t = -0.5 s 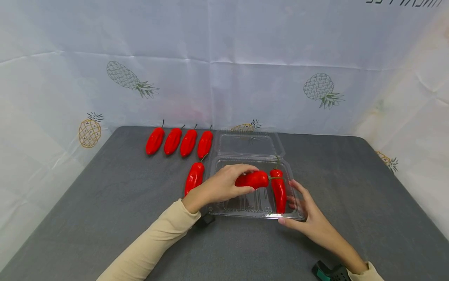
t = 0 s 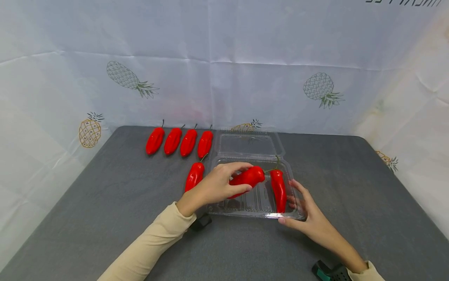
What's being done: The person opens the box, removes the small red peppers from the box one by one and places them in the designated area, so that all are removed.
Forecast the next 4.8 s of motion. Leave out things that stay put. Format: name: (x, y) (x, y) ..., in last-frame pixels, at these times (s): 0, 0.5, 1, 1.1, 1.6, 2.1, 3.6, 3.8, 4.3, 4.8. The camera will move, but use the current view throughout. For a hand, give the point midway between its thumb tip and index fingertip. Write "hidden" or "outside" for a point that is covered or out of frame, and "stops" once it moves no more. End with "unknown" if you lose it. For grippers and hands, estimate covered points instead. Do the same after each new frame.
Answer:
red pepper: (245, 180) (237, 176) (230, 172) (228, 171) (217, 167) (206, 161) (180, 164) (177, 166) (176, 171) (174, 177)
left hand: (252, 178) (245, 172) (238, 166) (237, 165) (225, 159) (210, 155) (180, 155) (178, 157) (176, 161) (175, 166)

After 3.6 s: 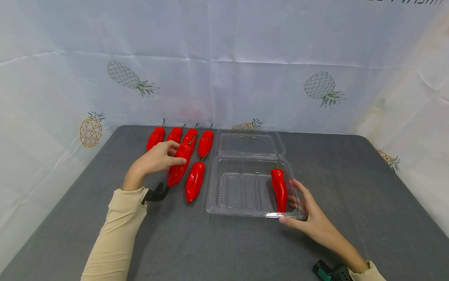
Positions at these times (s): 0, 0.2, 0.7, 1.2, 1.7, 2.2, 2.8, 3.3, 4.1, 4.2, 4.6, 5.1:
red pepper: (180, 164) (178, 166) (176, 171) (175, 177) stops
left hand: (181, 154) (178, 156) (176, 161) (176, 165) (176, 166) (175, 165) (177, 166) (175, 165) (174, 163) (175, 165) (173, 164) (177, 165)

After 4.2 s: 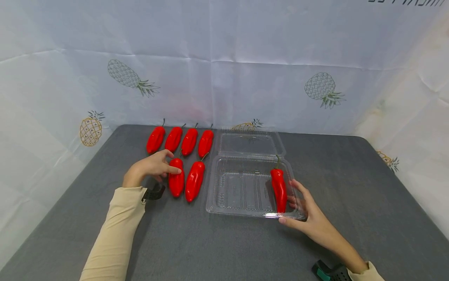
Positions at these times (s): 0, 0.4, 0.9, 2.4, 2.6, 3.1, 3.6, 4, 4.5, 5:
left hand: (175, 165) (173, 164) (177, 165) (177, 156) (181, 155) (190, 154) (200, 157) (207, 158) (218, 164) (228, 169)

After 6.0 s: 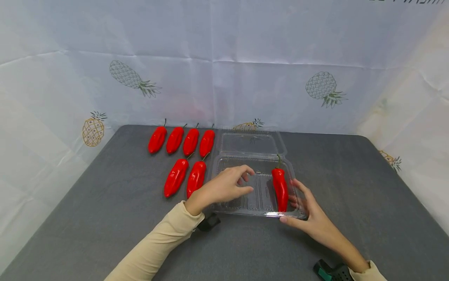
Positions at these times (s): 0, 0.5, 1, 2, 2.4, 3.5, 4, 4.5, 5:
red pepper: (280, 188) (280, 188) (280, 188) (280, 188) (280, 188) (281, 188) (281, 185) (272, 177) (266, 176)
left hand: (254, 185) (264, 189) (272, 190) (280, 190) (278, 188) (281, 190) (280, 187) (273, 180) (267, 179)

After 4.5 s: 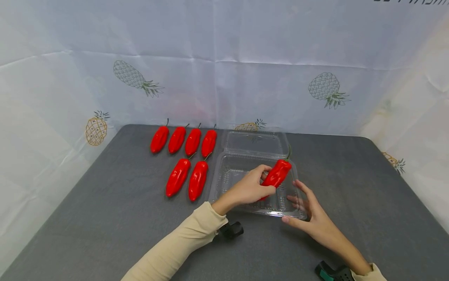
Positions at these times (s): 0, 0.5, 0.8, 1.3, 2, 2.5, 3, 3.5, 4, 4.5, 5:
red pepper: (274, 178) (268, 177) (264, 173) (254, 168) (247, 170) (231, 168) (216, 162) (205, 158) (193, 156) (182, 154) (173, 153)
left hand: (275, 181) (269, 180) (265, 175) (260, 165) (250, 168) (235, 165) (219, 159) (208, 154) (197, 151) (183, 146) (172, 144)

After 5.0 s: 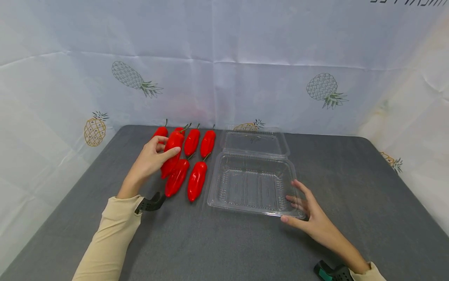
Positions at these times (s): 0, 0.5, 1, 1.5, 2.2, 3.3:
red pepper: (172, 153) (165, 158) (160, 166) (159, 171) stops
left hand: (171, 145) (164, 150) (159, 158) (158, 164) (159, 167) unknown

